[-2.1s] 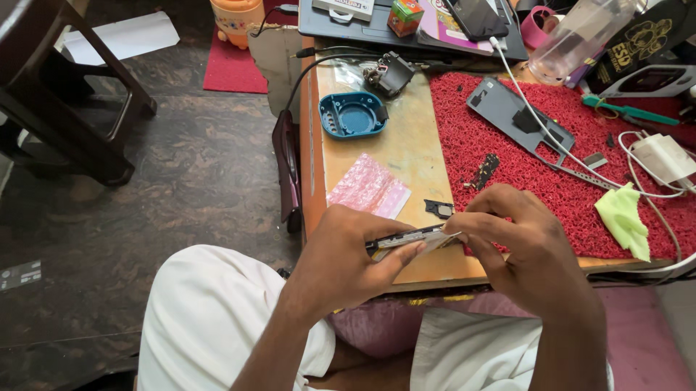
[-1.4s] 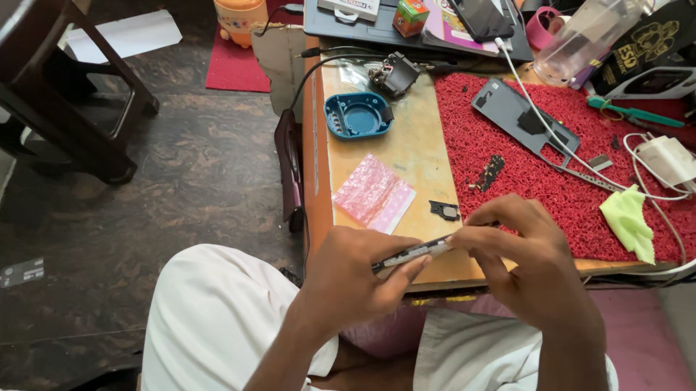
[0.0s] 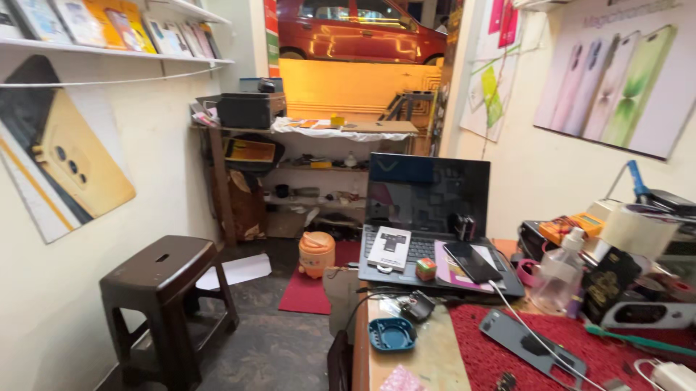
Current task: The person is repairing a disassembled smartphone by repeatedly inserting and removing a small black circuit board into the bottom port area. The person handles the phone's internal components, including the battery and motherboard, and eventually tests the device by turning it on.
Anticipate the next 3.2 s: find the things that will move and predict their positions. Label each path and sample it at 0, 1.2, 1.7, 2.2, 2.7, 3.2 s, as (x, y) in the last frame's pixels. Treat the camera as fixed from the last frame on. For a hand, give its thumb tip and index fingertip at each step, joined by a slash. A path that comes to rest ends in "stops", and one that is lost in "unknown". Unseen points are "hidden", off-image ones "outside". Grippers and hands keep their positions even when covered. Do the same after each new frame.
smartphone with back cover removed: hidden outside (433, 354) (464, 355) (494, 358) (508, 361)
right hand: (464, 375)/(449, 368) outside outside/(480, 374) outside/(483, 363) outside/(513, 363) outside/(530, 364)

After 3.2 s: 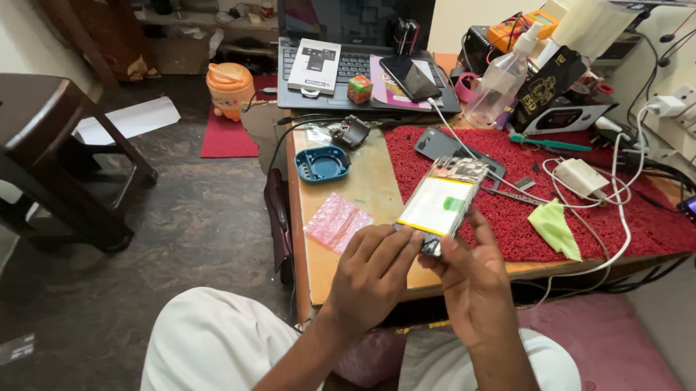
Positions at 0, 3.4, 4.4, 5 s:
smartphone with back cover removed: (440, 204) (353, 194) (368, 204) (378, 217)
smartphone in black case: hidden (651, 197) (511, 189) (508, 204)
left hand: (404, 258)/(414, 232) (360, 252)/(357, 218) (380, 258)/(374, 223) (356, 238)/(345, 198)
right hand: (450, 243)/(460, 203) (619, 279)/(640, 235) (550, 201)/(494, 168) (431, 215)/(447, 170)

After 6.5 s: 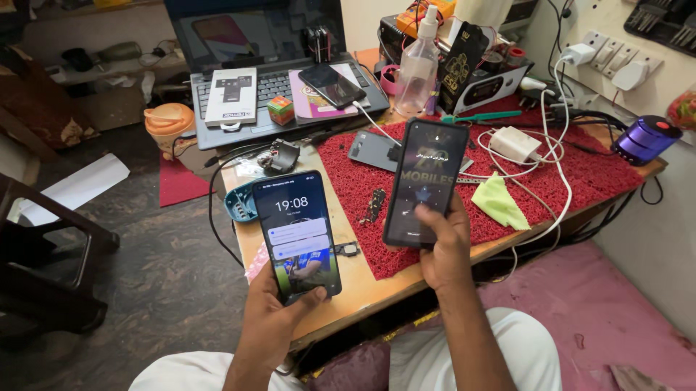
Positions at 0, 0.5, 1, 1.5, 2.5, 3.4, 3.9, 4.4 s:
smartphone in black case: (425, 184) (424, 183) (431, 203) (427, 212) (421, 217) stops
right hand: (418, 212)/(428, 188) (430, 225)/(430, 182) (513, 188)/(433, 174) (456, 205)/(443, 184) (458, 206)/(441, 186) (461, 192)/(438, 182) stops

